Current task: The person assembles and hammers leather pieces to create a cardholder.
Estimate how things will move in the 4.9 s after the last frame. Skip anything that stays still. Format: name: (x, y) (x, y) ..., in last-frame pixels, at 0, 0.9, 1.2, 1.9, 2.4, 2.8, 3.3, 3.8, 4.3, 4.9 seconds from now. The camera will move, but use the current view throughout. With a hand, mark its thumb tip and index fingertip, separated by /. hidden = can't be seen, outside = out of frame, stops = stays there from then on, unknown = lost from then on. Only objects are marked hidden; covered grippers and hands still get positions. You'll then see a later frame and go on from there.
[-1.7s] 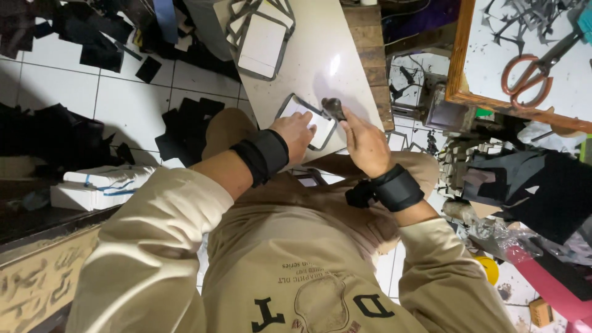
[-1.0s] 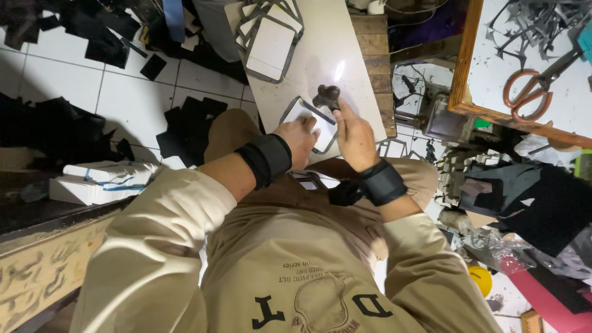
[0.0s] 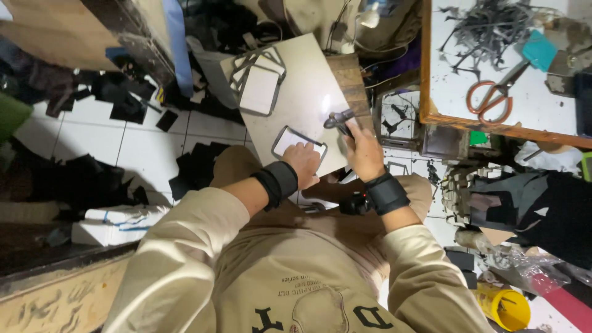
black leather panel with white backing: (299, 148) (296, 158) (292, 158) (307, 138) (317, 148) (335, 148) (318, 146) (305, 179) (297, 183) (298, 179)
ball-peen hammer with dark handle: (346, 132) (352, 140) (353, 139) (348, 159) stops
left hand: (314, 181)/(306, 166) (299, 196)/(316, 157) (294, 185)/(300, 181) (297, 121)/(300, 116) (310, 129)/(313, 122) (331, 131)/(331, 126) (312, 117)/(301, 109) (295, 158)/(292, 155) (296, 161)/(291, 162) (291, 164)/(288, 157)
right hand: (345, 139)/(347, 123) (349, 146)/(351, 130) (349, 150)/(353, 130) (330, 150)/(339, 126) (337, 151)/(343, 127) (347, 154)/(359, 127) (331, 153)/(332, 144) (309, 163)/(309, 158) (302, 168)/(303, 164) (303, 161)/(302, 159)

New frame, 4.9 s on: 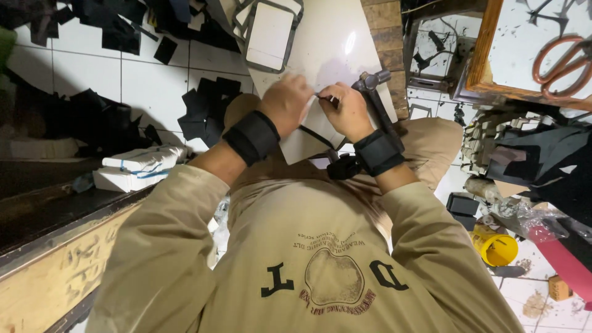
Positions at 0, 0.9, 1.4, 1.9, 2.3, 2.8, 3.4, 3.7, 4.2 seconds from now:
ball-peen hammer with dark handle: (377, 104) (377, 104) (377, 104) (377, 104) (377, 104) (377, 104) (370, 101) (365, 112) (352, 113)
left hand: (308, 103)/(305, 94) (306, 129)/(314, 99) (308, 126)/(315, 100) (308, 119)/(317, 103) (305, 129)/(318, 102) (303, 121)/(315, 104) (303, 117)/(314, 103) (303, 115)/(312, 103) (304, 119)/(308, 111)
right hand: (322, 100)/(322, 98) (327, 109)/(322, 103) (332, 115)/(319, 102) (335, 118)/(323, 105) (345, 121)/(335, 112) (352, 131)/(342, 118) (363, 110)/(375, 95) (363, 118)/(365, 114) (352, 121)/(355, 102)

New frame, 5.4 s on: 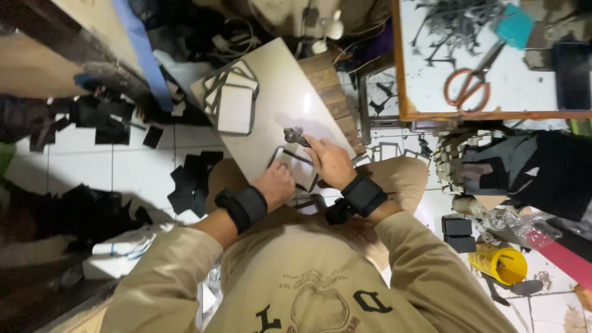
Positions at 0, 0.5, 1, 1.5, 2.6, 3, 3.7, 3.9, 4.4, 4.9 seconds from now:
black leather panel with white backing: (295, 168) (291, 153) (311, 126) (318, 128) (330, 127) (288, 156) (277, 169) (282, 169) (288, 166) (282, 164)
ball-peen hammer with dark handle: (307, 143) (326, 141) hidden hidden hidden (343, 142) stops
left hand: (286, 185)/(282, 182) (274, 165)/(283, 154) (284, 133)/(286, 124) (299, 140)/(299, 129) (296, 126)/(297, 124) (280, 144)/(275, 127) (273, 162)/(266, 149) (281, 172)/(278, 155) (294, 174)/(288, 160) (288, 175)/(290, 146)
right hand: (307, 150)/(305, 136) (325, 148)/(326, 133) (324, 138)/(322, 129) (331, 134)/(330, 128) (343, 136)/(348, 132) (319, 170)/(307, 163) (282, 151)/(283, 151) (287, 148)/(287, 145) (297, 155)/(292, 149) (300, 159)/(293, 151)

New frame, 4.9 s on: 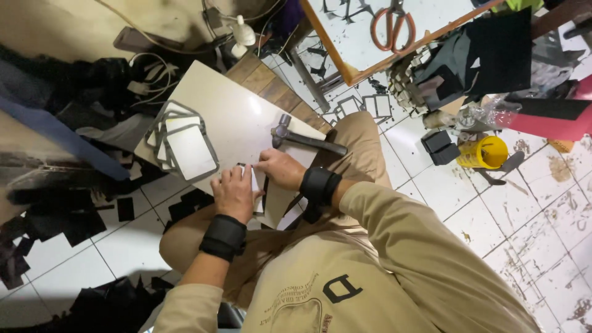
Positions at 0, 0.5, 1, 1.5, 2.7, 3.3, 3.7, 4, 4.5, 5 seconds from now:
black leather panel with white backing: (251, 186) (254, 188) (255, 184) (255, 180) (243, 183) (241, 183) (241, 182) (240, 181) stops
right hand: (266, 173)/(255, 168) (274, 174)/(264, 169) (276, 172)/(270, 167) (275, 176)/(270, 169) (275, 184)/(266, 178) (272, 185)/(264, 179) (272, 185)/(263, 180) (270, 184)/(263, 180) stops

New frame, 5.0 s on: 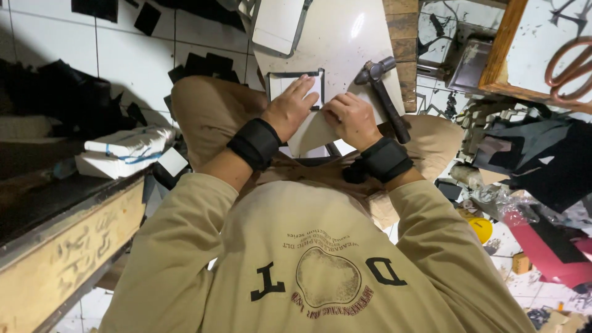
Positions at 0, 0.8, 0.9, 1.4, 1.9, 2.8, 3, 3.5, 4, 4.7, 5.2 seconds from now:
black leather panel with white backing: (295, 90) (292, 91) (293, 88) (291, 88) (304, 80) (306, 75) (305, 76) (303, 77) stops
left hand: (307, 107)/(313, 97) (301, 104)/(311, 97) (303, 105)/(313, 99) (296, 104)/(315, 101) (307, 94)/(311, 90) (301, 97)/(307, 92) (301, 97)/(306, 92) (298, 97)/(306, 93) (302, 99)/(307, 91) (300, 98)/(308, 86) (306, 103)/(306, 88)
right hand: (326, 114)/(326, 110) (325, 114)/(321, 106) (326, 112)/(322, 105) (325, 108)/(319, 104) (321, 120)/(316, 111) (321, 108)/(322, 107) (320, 111)/(318, 107) (320, 112)/(316, 109) (318, 111)/(316, 107) (315, 109)/(312, 107) (320, 96)/(324, 88)

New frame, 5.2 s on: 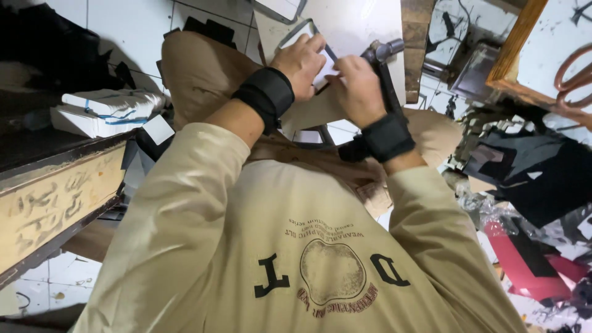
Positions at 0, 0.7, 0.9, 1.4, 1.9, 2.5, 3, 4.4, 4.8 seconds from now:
black leather panel with white backing: (311, 56) (317, 52) (316, 50) (311, 55) (315, 49) (395, 56) (398, 56) (331, 57) (332, 59)
ball-peen hammer with dark handle: (387, 78) (335, 105) (336, 98) (345, 90) (396, 76) hidden hidden (406, 84) (406, 84)
left hand: (313, 85)/(316, 69) (307, 65)/(309, 71) (309, 65)/(310, 72) (312, 69)/(314, 70) (311, 76)/(307, 73) (374, 36)/(384, 5) (375, 38)/(384, 8) (321, 91)/(327, 81) (322, 94)/(326, 90)
right hand: (330, 78)/(336, 70) (338, 112)/(339, 92) (337, 109)/(335, 88) (341, 100)/(340, 81) (388, 80)/(397, 61) (420, 53)/(412, 70) (425, 50)/(415, 70) (335, 100)/(338, 98) (338, 106)/(341, 96)

